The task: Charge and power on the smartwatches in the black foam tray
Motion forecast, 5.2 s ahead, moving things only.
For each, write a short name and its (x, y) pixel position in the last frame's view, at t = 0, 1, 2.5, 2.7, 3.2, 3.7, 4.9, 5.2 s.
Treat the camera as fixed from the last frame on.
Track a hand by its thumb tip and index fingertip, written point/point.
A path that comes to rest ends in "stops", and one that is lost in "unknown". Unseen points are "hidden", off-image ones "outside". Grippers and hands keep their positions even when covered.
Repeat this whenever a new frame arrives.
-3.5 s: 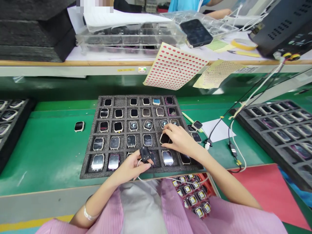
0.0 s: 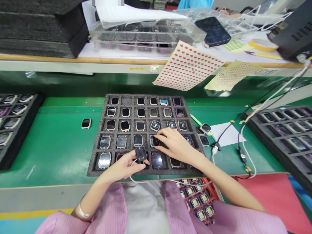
black charging puck with white cable: (140, 154) hidden hidden hidden (134, 155) (130, 151) hidden hidden
silver smartwatch: (155, 140) (141, 155) (142, 157) (142, 157) (155, 139) hidden (154, 137) (154, 137)
silver smartwatch: (138, 140) (138, 140) (138, 140) (138, 140) (138, 140) (140, 139) (128, 153) (129, 152)
left hand: (146, 165)/(148, 159) (146, 159)/(146, 158) (147, 161)/(147, 159) (148, 162)/(147, 160) (139, 165)/(142, 158) (134, 158)/(138, 151) (131, 156)/(133, 156) (133, 155)/(136, 152)
right hand: (159, 146)/(157, 138) (142, 160)/(137, 149) (143, 166)/(139, 151) (143, 166)/(139, 153) (156, 145)/(153, 135) (139, 147)/(138, 137) (128, 161)/(123, 148) (131, 161)/(124, 147)

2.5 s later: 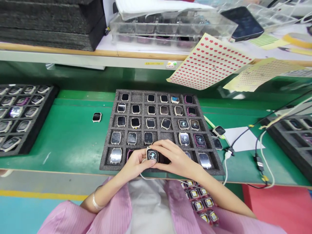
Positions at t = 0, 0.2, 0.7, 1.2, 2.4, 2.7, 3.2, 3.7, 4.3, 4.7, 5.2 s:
silver smartwatch: (152, 155) (152, 155) (166, 138) hidden (167, 136) stops
silver smartwatch: (148, 138) (148, 138) (148, 138) (150, 137) (137, 150) (139, 149) (140, 153) (139, 153) (140, 153) stops
left hand: (158, 160)/(157, 158) (158, 161)/(157, 159) (149, 162)/(152, 156) (144, 155)/(147, 149) (141, 153)/(142, 153) (143, 152)/(146, 149) (144, 158)/(147, 158) (144, 157)/(146, 158) (145, 156)/(146, 156) (145, 156)/(146, 156) (147, 160)/(149, 151)
right hand: (153, 164)/(149, 149) (153, 164)/(149, 151) (167, 144)/(164, 134) (148, 145)/(147, 134) (138, 157)/(134, 145) (141, 158)/(135, 143) (145, 155)/(138, 147) (144, 163)/(137, 146) (143, 163)/(137, 145) (143, 162)/(138, 145) (144, 158)/(141, 144)

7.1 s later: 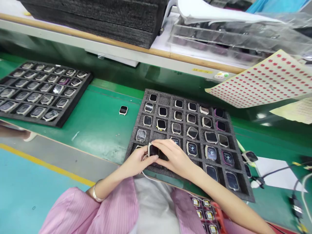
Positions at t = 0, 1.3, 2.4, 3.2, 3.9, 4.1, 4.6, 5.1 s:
silver smartwatch: (153, 151) (155, 150) (154, 153) (159, 137) stops
silver smartwatch: (141, 135) (141, 135) (141, 135) (141, 135) (146, 138) (138, 151) (136, 153) (139, 163)
left hand: (158, 157)/(159, 150) (158, 152)/(158, 153) (157, 155)/(158, 154) (144, 158)/(144, 159) (144, 161)/(143, 154) (145, 161)/(144, 156) (140, 155)/(142, 156) (140, 163)/(147, 169)
right hand: (153, 158)/(150, 145) (155, 158)/(152, 142) (154, 160)/(151, 145) (153, 141)/(153, 133) (144, 144)/(144, 137) (141, 158)/(137, 147) (137, 160)/(134, 147) (144, 160)/(136, 152)

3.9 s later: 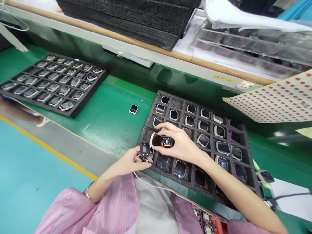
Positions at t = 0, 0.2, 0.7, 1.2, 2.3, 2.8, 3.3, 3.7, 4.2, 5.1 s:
black charging puck with white cable: (145, 151) hidden hidden hidden (150, 156) (146, 157) (143, 158) hidden hidden hidden
silver smartwatch: (156, 140) (147, 153) (144, 154) (148, 165) (158, 141) (153, 139) stops
silver smartwatch: (149, 151) (149, 151) (149, 151) (149, 151) (151, 152) (151, 152) (154, 154) (154, 158) (150, 161) (150, 161)
left hand: (152, 164)/(151, 156) (153, 163)/(152, 158) (149, 157)/(150, 158) (149, 165)/(154, 172) (155, 163)/(158, 151) unknown
right hand: (154, 146)/(154, 139) (149, 159)/(146, 148) (144, 161)/(142, 148) (154, 163)/(145, 154) (155, 148)/(154, 137) (148, 158)/(152, 149) (155, 164)/(151, 150) (157, 163)/(150, 150) (150, 168)/(147, 154) (151, 169)/(147, 154)

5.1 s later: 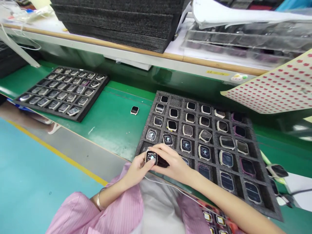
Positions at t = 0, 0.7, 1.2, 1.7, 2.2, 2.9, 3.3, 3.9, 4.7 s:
black charging puck with white cable: hidden (139, 160) (158, 157) hidden hidden hidden hidden hidden hidden
purple smartwatch: hidden (164, 158) (167, 159) (161, 161) (161, 163) (163, 164) stops
left hand: (154, 159)/(157, 157) (142, 170)/(146, 162) (167, 173)/(166, 161) (166, 165)/(165, 161) (166, 167)/(164, 165) (166, 170)/(166, 165) (164, 168)/(166, 162) (165, 168)/(166, 163) (165, 168)/(167, 164)
right hand: (152, 165)/(147, 150) (164, 162)/(165, 156) (169, 167)/(166, 154) (162, 168)/(159, 155) (161, 171)/(158, 154) (163, 172)/(160, 157) stops

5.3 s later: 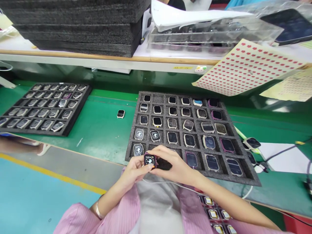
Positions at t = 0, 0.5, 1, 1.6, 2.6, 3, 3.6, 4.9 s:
black charging puck with white cable: hidden (145, 164) (163, 156) (169, 152) hidden hidden hidden (184, 162)
purple smartwatch: (150, 161) (160, 153) hidden hidden (154, 148) (154, 148) (154, 148) hidden
silver smartwatch: hidden hidden (177, 161) (177, 153) (170, 154) (169, 156) (169, 157) hidden
left hand: (153, 164)/(153, 164) (147, 168)/(151, 159) (169, 161)/(170, 156) (178, 160)/(176, 151) (176, 158)/(175, 156) (176, 159)/(174, 161) (177, 159)/(171, 162) (185, 157)/(187, 163)
right hand: (152, 169)/(146, 153) (162, 161)/(159, 148) (178, 169)/(177, 159) (178, 161)/(174, 146) (172, 161)/(164, 147) (171, 163)/(164, 148) (170, 165)/(165, 148) (198, 178)/(199, 166)

